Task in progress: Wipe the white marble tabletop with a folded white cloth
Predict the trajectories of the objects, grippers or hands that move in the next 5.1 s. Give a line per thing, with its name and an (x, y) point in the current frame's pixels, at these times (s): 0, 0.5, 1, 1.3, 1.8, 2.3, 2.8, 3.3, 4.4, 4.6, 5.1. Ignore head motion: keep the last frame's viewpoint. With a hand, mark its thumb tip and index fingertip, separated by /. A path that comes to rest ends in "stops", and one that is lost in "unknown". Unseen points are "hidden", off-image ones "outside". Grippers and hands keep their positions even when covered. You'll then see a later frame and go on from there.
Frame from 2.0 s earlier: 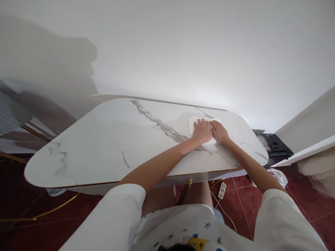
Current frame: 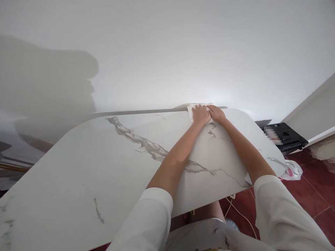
folded white cloth: (202, 113) (205, 117) (207, 132) (210, 149) (214, 172) (225, 168) (209, 139) (203, 123) (206, 114) (207, 114) (209, 121)
left hand: (207, 111)/(205, 109) (209, 116)/(207, 113) (214, 131)/(210, 125) (218, 150)/(212, 138) (225, 175)/(215, 158) (238, 169)/(228, 153) (218, 138)/(214, 130) (208, 121)/(206, 119) (211, 112)/(209, 110) (212, 113)/(210, 111) (216, 121)/(212, 116)
right hand: (210, 110)/(206, 107) (213, 115)/(208, 111) (217, 129)/(212, 124) (220, 145)/(213, 138) (228, 169)/(218, 157) (239, 162)/(230, 153) (222, 135)/(214, 130) (212, 120)/(208, 115) (214, 111)/(210, 108) (215, 111)/(211, 108) (219, 119)/(214, 114)

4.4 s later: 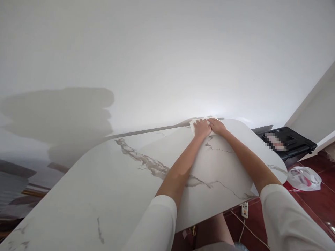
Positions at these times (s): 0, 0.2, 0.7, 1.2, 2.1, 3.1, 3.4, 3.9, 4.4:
folded white cloth: (204, 126) (204, 126) (207, 133) (209, 144) (214, 176) (227, 172) (218, 156) (207, 139) (200, 129)
left hand: (208, 125)/(206, 123) (208, 125)/(207, 123) (212, 132)/(209, 128) (215, 143)/(210, 137) (222, 179)/(214, 164) (238, 175)/(230, 160) (226, 154)/(221, 146) (212, 136)/(210, 132) (205, 127)/(204, 125)
right hand: (211, 123)/(207, 120) (211, 123)/(208, 120) (215, 130)/(211, 126) (218, 140)/(212, 135) (225, 172)/(216, 161) (238, 168)/(228, 158) (229, 150)/(220, 144) (216, 135)/(208, 130) (209, 126)/(203, 123)

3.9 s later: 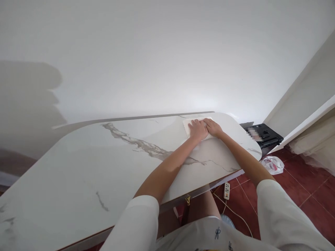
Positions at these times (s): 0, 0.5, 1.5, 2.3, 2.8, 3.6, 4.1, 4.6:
folded white cloth: (199, 128) (192, 119) (200, 120) (207, 145) (220, 159) (214, 139) (204, 125) (200, 118)
left hand: (205, 125)/(202, 123) (198, 118)/(196, 116) (206, 119)/(203, 116) (216, 144)/(210, 136) (230, 160)/(221, 147) (220, 138)/(216, 133) (209, 123)/(207, 121) (205, 116)/(203, 115)
right hand: (207, 125)/(201, 121) (201, 117)/(195, 114) (208, 117)/(203, 114) (216, 141)/(210, 134) (229, 155)/(220, 147) (222, 135)/(216, 130) (212, 121)/(207, 118) (208, 115)/(203, 112)

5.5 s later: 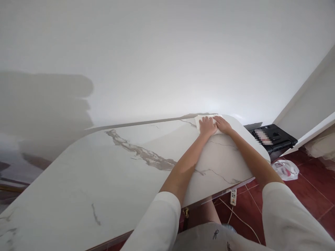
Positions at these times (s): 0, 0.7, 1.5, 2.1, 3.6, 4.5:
folded white cloth: (209, 124) (219, 146) (241, 158) (222, 138) (215, 119) (229, 146)
left hand: (214, 123)/(211, 121) (227, 144)/(221, 138) (252, 158)/(242, 146) (229, 136)/(224, 131) (221, 117)/(217, 114) (239, 145)/(230, 136)
right hand: (216, 122)/(212, 118) (228, 141)/(222, 134) (251, 154)/(242, 147) (230, 133)/(224, 129) (223, 116)/(218, 113) (239, 143)/(232, 135)

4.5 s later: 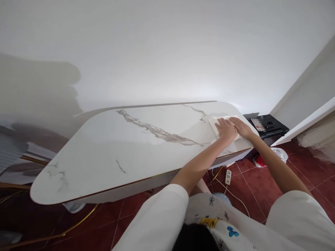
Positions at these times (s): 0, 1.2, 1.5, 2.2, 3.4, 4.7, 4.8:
folded white cloth: (225, 128) (222, 118) (217, 112) (214, 107) (235, 122) (94, 177) (74, 178)
left hand: (233, 126)/(226, 120) (229, 116)/(224, 111) (224, 110)/(219, 106) (221, 105)/(216, 101) (244, 120)/(238, 114) (85, 182)/(90, 163) (69, 182)/(76, 163)
right hand: (234, 125)/(228, 120) (229, 115)/(224, 112) (224, 108)/(220, 106) (221, 105)/(216, 102) (244, 119)/(238, 115) (91, 176)/(97, 159) (73, 176)/(82, 159)

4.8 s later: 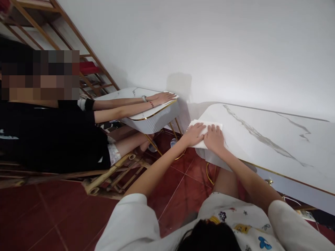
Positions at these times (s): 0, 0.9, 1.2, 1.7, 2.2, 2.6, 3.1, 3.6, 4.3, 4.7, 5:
folded white cloth: (205, 135) (211, 113) (214, 109) (217, 106) (222, 108) (221, 116) (211, 131) (210, 138) (224, 118) (227, 108) (229, 107)
left hand: (204, 135)/(207, 127) (209, 111)/(211, 109) (211, 107)/(214, 105) (215, 104)/(217, 103) (221, 106)/(223, 105) (219, 114)/(221, 111) (211, 127)/(213, 122) (210, 136)/(213, 129) (224, 116)/(224, 113) (225, 108)/(226, 106) (228, 106)/(229, 104)
right hand: (207, 133)/(209, 126) (213, 112)/(214, 109) (216, 108)/(217, 106) (220, 104)/(220, 103) (225, 107)/(226, 104) (222, 115)/(225, 111) (214, 128)/(217, 122) (214, 137)/(215, 130) (227, 117)/(227, 112) (229, 108)/(229, 105) (232, 106)/(232, 103)

